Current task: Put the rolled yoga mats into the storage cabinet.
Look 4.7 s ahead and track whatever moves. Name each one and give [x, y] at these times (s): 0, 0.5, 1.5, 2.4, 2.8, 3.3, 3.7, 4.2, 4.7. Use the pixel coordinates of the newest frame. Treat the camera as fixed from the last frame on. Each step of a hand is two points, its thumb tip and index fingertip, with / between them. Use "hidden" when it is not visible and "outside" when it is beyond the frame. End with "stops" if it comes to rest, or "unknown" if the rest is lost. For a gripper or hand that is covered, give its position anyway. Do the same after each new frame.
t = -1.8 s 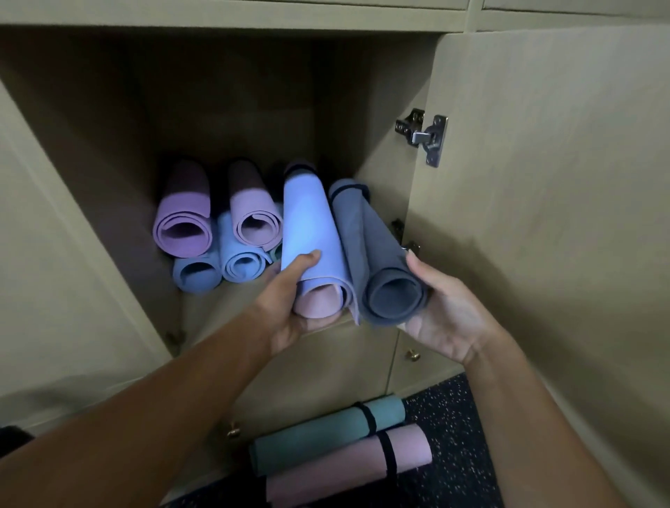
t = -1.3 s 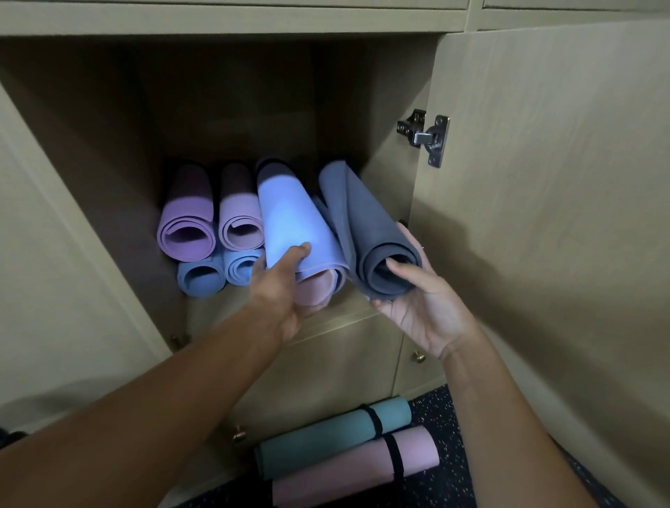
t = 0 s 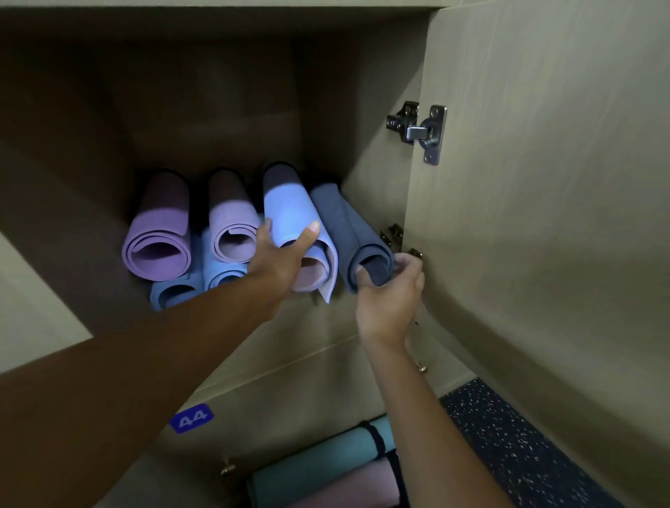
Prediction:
light blue rolled mat with pink inside: [295, 222] [302, 225] [285, 198] [276, 199] [285, 202] [283, 201] [283, 194] stops
dark gray rolled mat: [349, 235] [354, 234] [351, 200] [320, 203] [327, 205] stops
left hand: [314, 218]/[267, 216] [289, 224]/[296, 235] [239, 251]/[216, 212] [276, 207]/[254, 179] [279, 209]/[278, 181] [272, 211]/[276, 181] [272, 240]/[272, 215] [297, 380]/[295, 361] [309, 493]/[301, 452]
right hand: [359, 267]/[392, 257] [323, 283]/[360, 276] [331, 229]/[351, 256] [303, 227]/[311, 237] [318, 235]/[328, 228] [307, 247]/[325, 218] [310, 266]/[323, 236] [335, 359]/[327, 324] [379, 483]/[386, 452]

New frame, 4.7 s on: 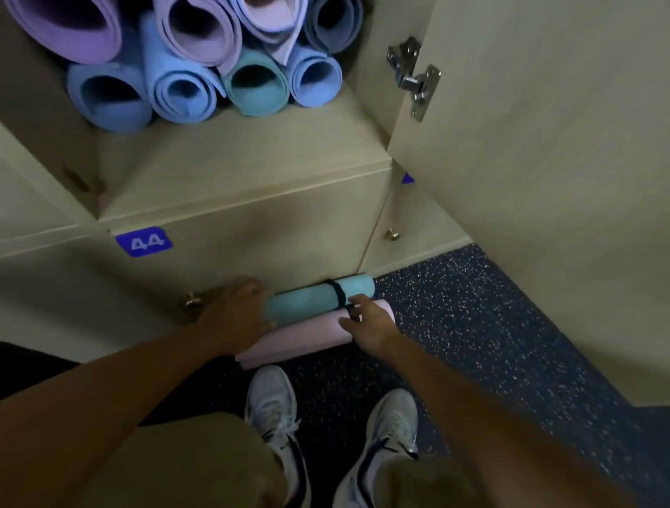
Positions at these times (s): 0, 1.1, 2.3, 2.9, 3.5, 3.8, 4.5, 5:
teal rolled mat with black strap: [309, 302] [307, 307] [309, 341] [67, 470] hidden hidden outside outside
pink rolled mat with black strap: [312, 334] [314, 335] [362, 376] hidden hidden hidden hidden outside
left hand: [275, 322]/[269, 292] [281, 334]/[262, 307] [326, 383]/[301, 360] outside/[85, 489] unknown
right hand: [340, 320]/[349, 299] [304, 334]/[311, 352] [363, 340]/[344, 351] [333, 359]/[316, 346] unknown

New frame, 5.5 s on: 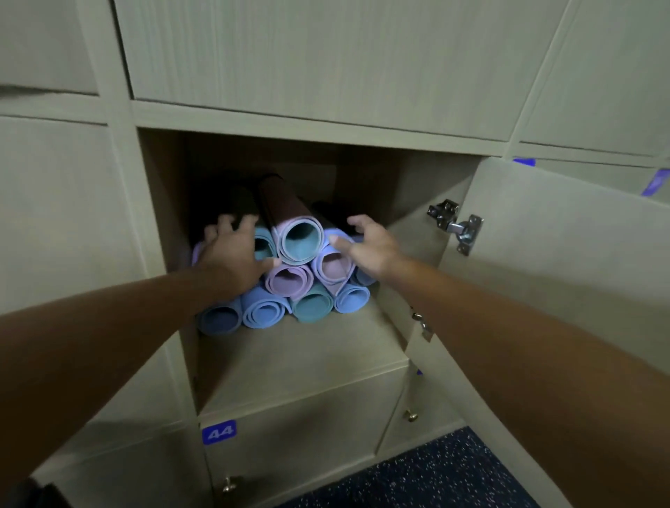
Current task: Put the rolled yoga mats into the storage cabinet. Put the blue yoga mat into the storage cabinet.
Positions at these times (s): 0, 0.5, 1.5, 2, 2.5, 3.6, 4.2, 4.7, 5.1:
wooden cabinet door number 37: hidden hidden [599, 378] [574, 424] [364, 340] [349, 260] [345, 272] stops
left hand: [277, 261]/[253, 218] [273, 350]/[253, 301] outside outside outside outside outside outside outside/[436, 437]
right hand: [325, 235]/[346, 221] [391, 314]/[409, 266] outside outside [144, 454]/[292, 269] [136, 311]/[224, 242] [319, 478]/[374, 383] outside/[574, 500] [569, 484]/[583, 423]

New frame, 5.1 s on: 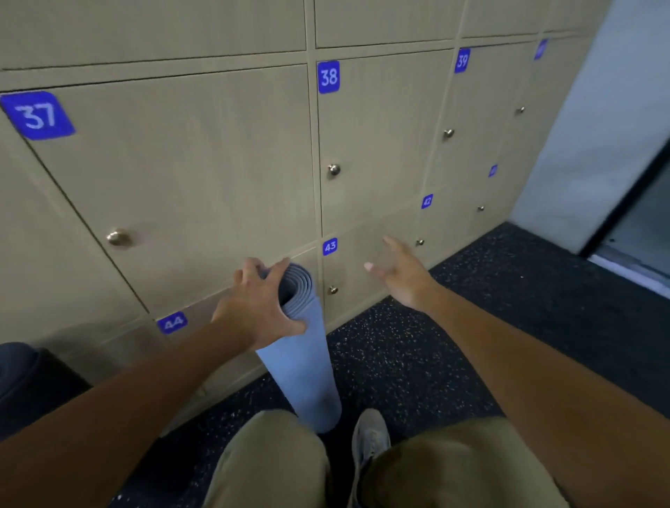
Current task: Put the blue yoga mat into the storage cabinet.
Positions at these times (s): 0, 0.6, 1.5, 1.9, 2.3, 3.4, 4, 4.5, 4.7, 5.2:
large blue rolled yoga mat: [299, 351] [325, 309] [332, 321] [334, 325] [337, 323] [323, 344] [331, 354] [407, 343] [403, 336] [418, 286]
wooden cabinet door number 38: [382, 141] [383, 131] [415, 157] [459, 153] [498, 149] [531, 141] stops
left hand: [311, 325]/[286, 258] [360, 279]/[333, 244] [354, 283]/[324, 249] [358, 287]/[324, 257] [365, 280]/[332, 248] [341, 306]/[313, 267] [334, 369]/[329, 307] [410, 326]/[397, 301] [403, 290]/[383, 290] [403, 311]/[384, 272]
right hand: [366, 263]/[384, 234] [327, 190]/[334, 163] [394, 207]/[409, 196] [449, 210]/[471, 203] [507, 236]/[550, 200] [367, 314]/[396, 321] [343, 332]/[319, 353] [404, 309]/[381, 315] [403, 306]/[387, 307] [411, 309]/[405, 290]

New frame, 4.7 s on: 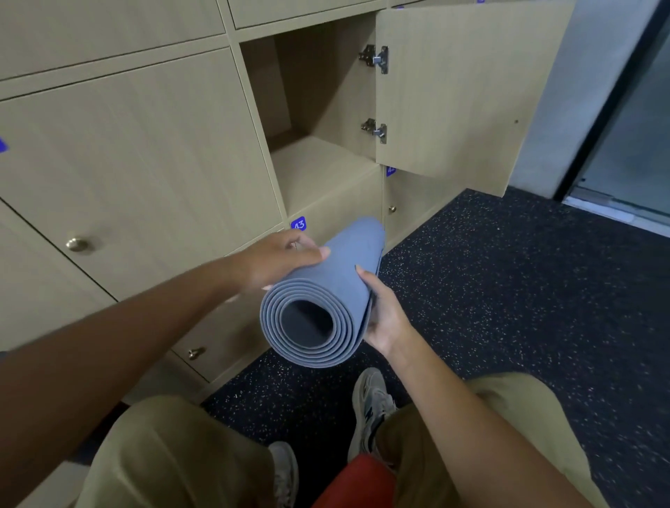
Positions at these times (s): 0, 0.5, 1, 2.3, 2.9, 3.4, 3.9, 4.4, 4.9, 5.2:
large blue rolled yoga mat: [330, 291] [340, 241] [324, 154] [316, 128] [300, 128] [294, 128] [310, 111] stops
wooden cabinet door number 38: [466, 94] [466, 94] [466, 94] [466, 94] [466, 94] [466, 94] [466, 94] [466, 94] [488, 75] [482, 94]
left hand: [334, 252]/[322, 255] [340, 272]/[325, 239] [329, 206]/[300, 177] [321, 154]/[289, 150] [306, 150]/[272, 138] [302, 148]/[264, 127] [335, 155]/[328, 142] [472, 149]/[472, 140] [528, 123]/[551, 97] [528, 112]/[553, 80]
right hand: [349, 268]/[343, 274] [356, 270]/[356, 255] [319, 225]/[325, 214] [331, 210]/[346, 196] [333, 219]/[345, 206] [343, 226]/[355, 210] [372, 224]/[383, 208] [448, 234]/[456, 225] [478, 250]/[487, 241] [476, 250]/[486, 242]

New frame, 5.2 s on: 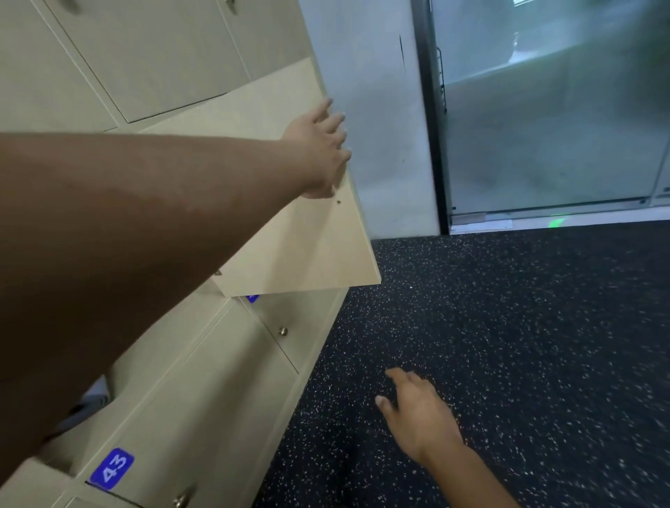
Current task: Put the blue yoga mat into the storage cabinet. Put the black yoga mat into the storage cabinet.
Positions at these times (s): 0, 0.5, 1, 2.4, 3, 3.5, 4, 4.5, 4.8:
wooden cabinet door number 38: [277, 189] [240, 194] [126, 294] outside stops
left hand: [339, 190]/[347, 146] [330, 246]/[326, 204] [189, 381]/[195, 324] outside unknown
right hand: [380, 388]/[388, 362] [382, 388]/[391, 355] [304, 431]/[321, 380] outside/[136, 485] outside outside outside outside outside

